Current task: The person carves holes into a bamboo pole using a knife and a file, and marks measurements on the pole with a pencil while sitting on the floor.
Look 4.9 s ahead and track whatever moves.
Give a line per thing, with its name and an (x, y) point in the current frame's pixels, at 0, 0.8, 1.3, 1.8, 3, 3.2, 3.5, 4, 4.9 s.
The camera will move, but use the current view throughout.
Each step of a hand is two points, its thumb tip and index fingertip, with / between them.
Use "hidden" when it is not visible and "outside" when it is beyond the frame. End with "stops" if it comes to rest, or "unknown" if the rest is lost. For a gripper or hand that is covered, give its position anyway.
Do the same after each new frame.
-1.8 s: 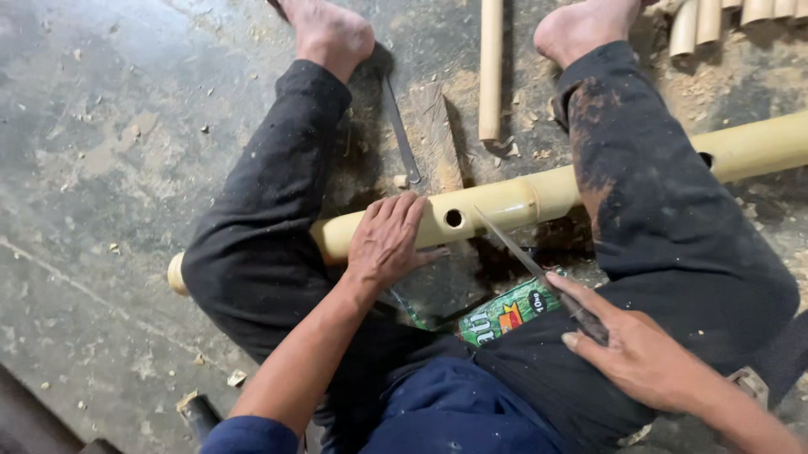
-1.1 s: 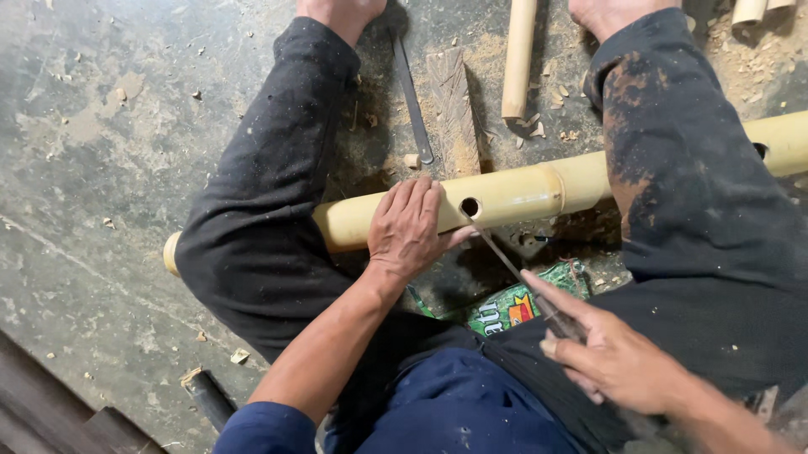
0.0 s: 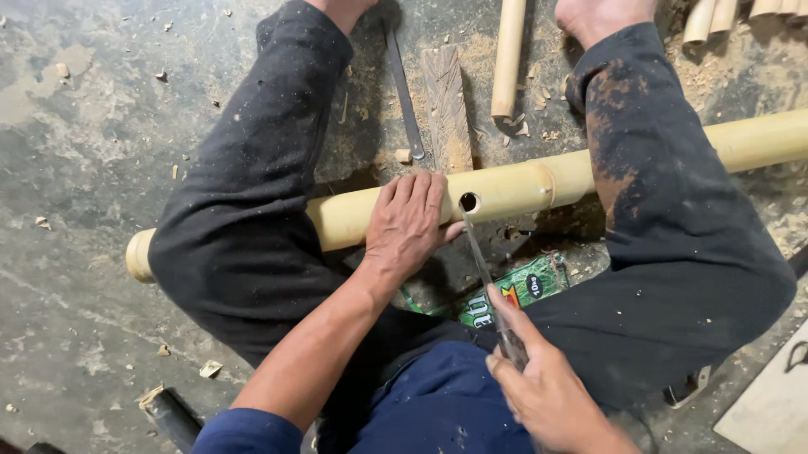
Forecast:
carving knife with dark wooden handle: (504, 323) (515, 319) (538, 315) (558, 300) (508, 323) (492, 342) (499, 305) (512, 324) (552, 303)
left hand: (464, 224)/(438, 177) (482, 225)/(434, 178) (489, 220)/(435, 184) (494, 217)/(438, 182) (472, 241)/(444, 186) (471, 228)/(447, 188) (467, 218)/(442, 189) (488, 225)/(436, 195) (485, 224)/(442, 179)
right hand: (493, 355)/(486, 284) (502, 346)/(500, 272) (532, 341)/(520, 262) (555, 333)/(537, 254) (500, 351)/(490, 279) (477, 366)/(478, 284) (491, 308)/(492, 238) (500, 354)/(503, 267) (544, 331)/(520, 258)

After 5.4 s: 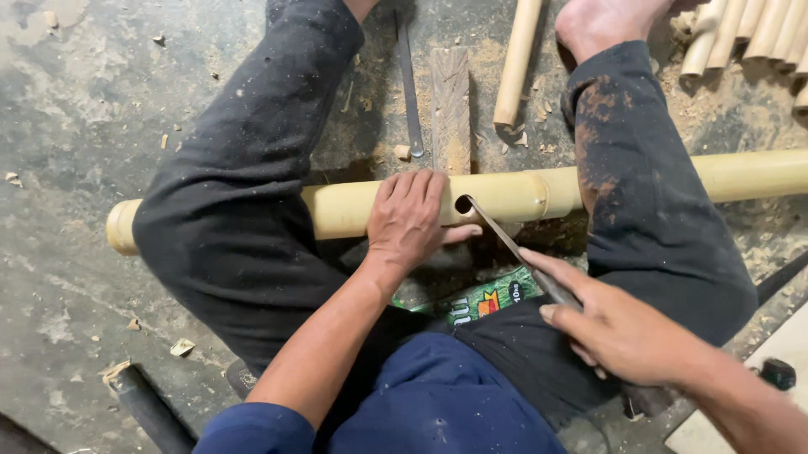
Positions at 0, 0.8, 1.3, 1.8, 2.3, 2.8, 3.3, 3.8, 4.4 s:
carving knife with dark wooden handle: (555, 290) (345, 146) (571, 108) (601, 158) (597, 123) (569, 83) (529, 80) (335, 172) (502, 108)
long yellow bamboo pole with holes: (502, 197) (537, 177) (505, 182) (508, 181) (508, 184) (506, 184) (500, 190) (530, 181) (508, 190)
left hand: (487, 227)/(439, 189) (507, 234)/(461, 206) (509, 229)/(481, 184) (499, 220)/(485, 202) (520, 233)/(465, 162) (522, 238)/(478, 171) (518, 234)/(471, 176) (496, 229)/(454, 191) (506, 233)/(480, 188)
right hand: (549, 310)/(517, 247) (314, 200)/(294, 129) (664, 40)/(609, 68) (713, 83)/(715, 76) (725, 74)/(665, 61) outside/(608, 19) outside/(531, 30) (314, 222)/(318, 189) (443, 162)/(441, 116)

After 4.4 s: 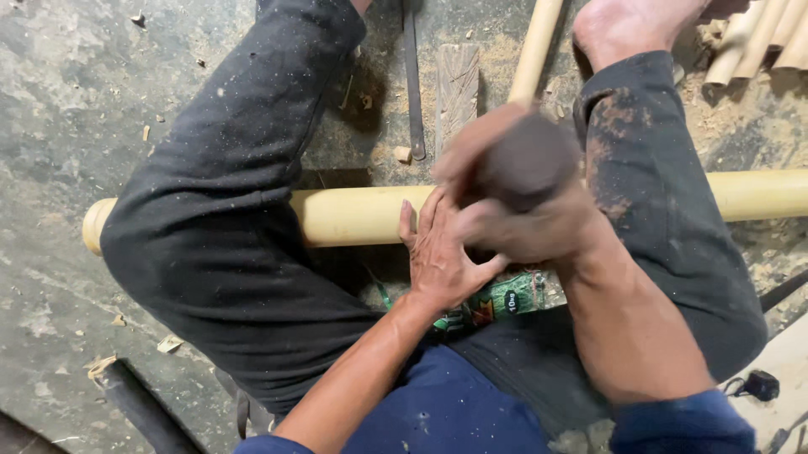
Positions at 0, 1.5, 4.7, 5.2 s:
carving knife with dark wooden handle: (515, 170) (565, 134) (525, 292) (531, 369)
long yellow bamboo pole with holes: (511, 212) (509, 215) (549, 214) (524, 212)
left hand: (506, 256)/(481, 208) (523, 259)/(476, 207) (465, 251)/(458, 195) (436, 242)/(462, 185)
right hand: (445, 225)/(445, 171) (581, 21)/(571, 80) outside/(796, 12) (506, 391)/(536, 322)

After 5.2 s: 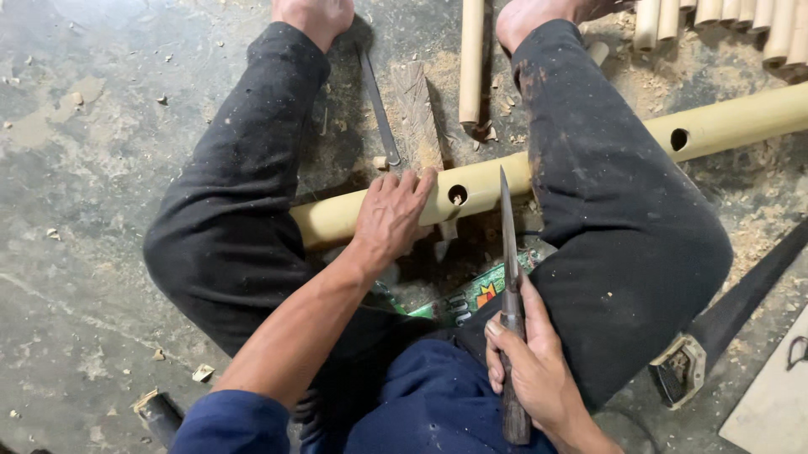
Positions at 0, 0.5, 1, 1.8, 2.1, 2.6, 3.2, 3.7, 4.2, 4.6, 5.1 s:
carving knife with dark wooden handle: (513, 303) (505, 297) (461, 314) (507, 280) (503, 287) (505, 282) (556, 250) (515, 272) (505, 266) (458, 291) (465, 309)
long yellow bamboo pole with holes: (490, 184) (476, 190) (471, 188) (466, 185) (467, 180) (465, 179) (480, 183) (481, 184) (478, 176) (471, 180) (473, 182)
left hand: (424, 230)/(429, 171) (432, 231)/(436, 210) (451, 224)/(413, 168) (447, 200)/(413, 185) (461, 215)/(414, 181) (461, 213)/(413, 173) (457, 219)/(410, 182) (459, 214)/(416, 181) (446, 207)/(411, 175) (431, 205)/(409, 181) (452, 227)/(408, 178)
right hand: (491, 324)/(511, 264) (483, 313)/(507, 259) (446, 323)/(465, 269) (498, 295)/(466, 236) (501, 307)/(489, 242) (500, 305)/(492, 244) (565, 266)/(509, 231) (514, 276)/(479, 228) (493, 273)/(481, 229) (443, 307)/(450, 234) (452, 315)/(461, 253)

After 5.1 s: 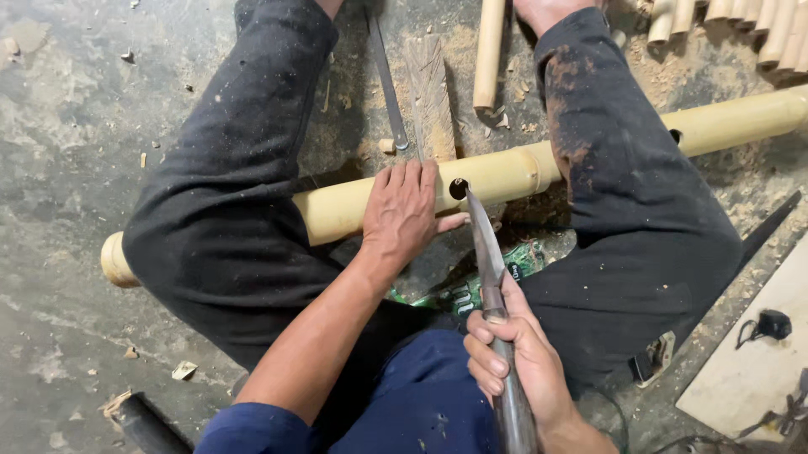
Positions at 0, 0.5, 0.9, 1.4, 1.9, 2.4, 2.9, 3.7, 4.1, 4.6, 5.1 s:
carving knife with dark wooden handle: (496, 315) (530, 290) (556, 260) (571, 247) (512, 266) (527, 295) (562, 273) (531, 110) (323, 100) (403, 126) (502, 33)
long yellow bamboo pole with holes: (497, 177) (498, 171) (499, 167) (494, 166) (493, 175) (493, 181) (494, 173) (481, 176) (482, 170) (490, 163) (494, 165)
left hand: (470, 222)/(427, 167) (483, 211)/(436, 162) (477, 186)/(435, 164) (481, 185)/(430, 168) (466, 206)/(430, 160) (476, 203)/(436, 176) (482, 195)/(439, 171) (513, 224)/(456, 169) (502, 205)/(463, 181) (502, 196)/(462, 164) (500, 201)/(469, 166)
right hand: (485, 322)/(490, 254) (526, 310)/(515, 243) (552, 273)/(496, 220) (570, 262)/(502, 208) (497, 253)/(490, 240) (515, 313)/(493, 239) (554, 288)/(516, 219) (550, 118)/(553, 55) (299, 138)/(304, 110) (372, 161)/(361, 130) (463, 53)/(464, 37)

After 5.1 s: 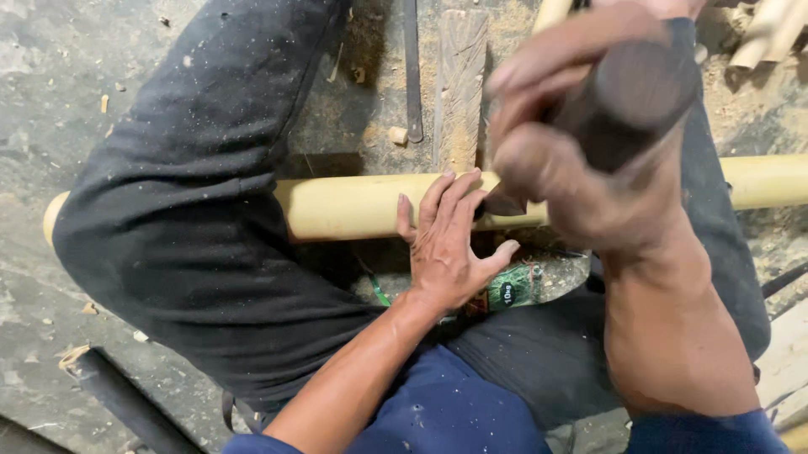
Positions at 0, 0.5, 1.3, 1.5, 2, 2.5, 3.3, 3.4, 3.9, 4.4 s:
carving knife with dark wooden handle: (587, 129) (642, 209) (631, 130) (595, 132) (568, 139) (669, 189) (765, 397) (681, 381) (552, 382) (485, 385)
long yellow bamboo pole with holes: (518, 212) (525, 201) (518, 212) (518, 213) (511, 212) (524, 217) (589, 291) (589, 291) (525, 219) (533, 227)
left hand: (514, 245)/(489, 200) (507, 247)/(493, 217) (531, 255)/(481, 199) (532, 261)/(484, 192) (531, 263)/(480, 198) (530, 278)/(468, 187) (625, 209)/(605, 193) (622, 214)/(620, 201) (423, 246)/(438, 190) (468, 254)/(451, 190)
right hand: (523, 145)/(529, 109) outside/(795, 148) outside/(614, 102) (741, 62)/(641, 58) (709, 83)/(568, 68) outside/(669, 97) outside outside/(721, 355) (539, 398)/(542, 317) (465, 396)/(486, 302)

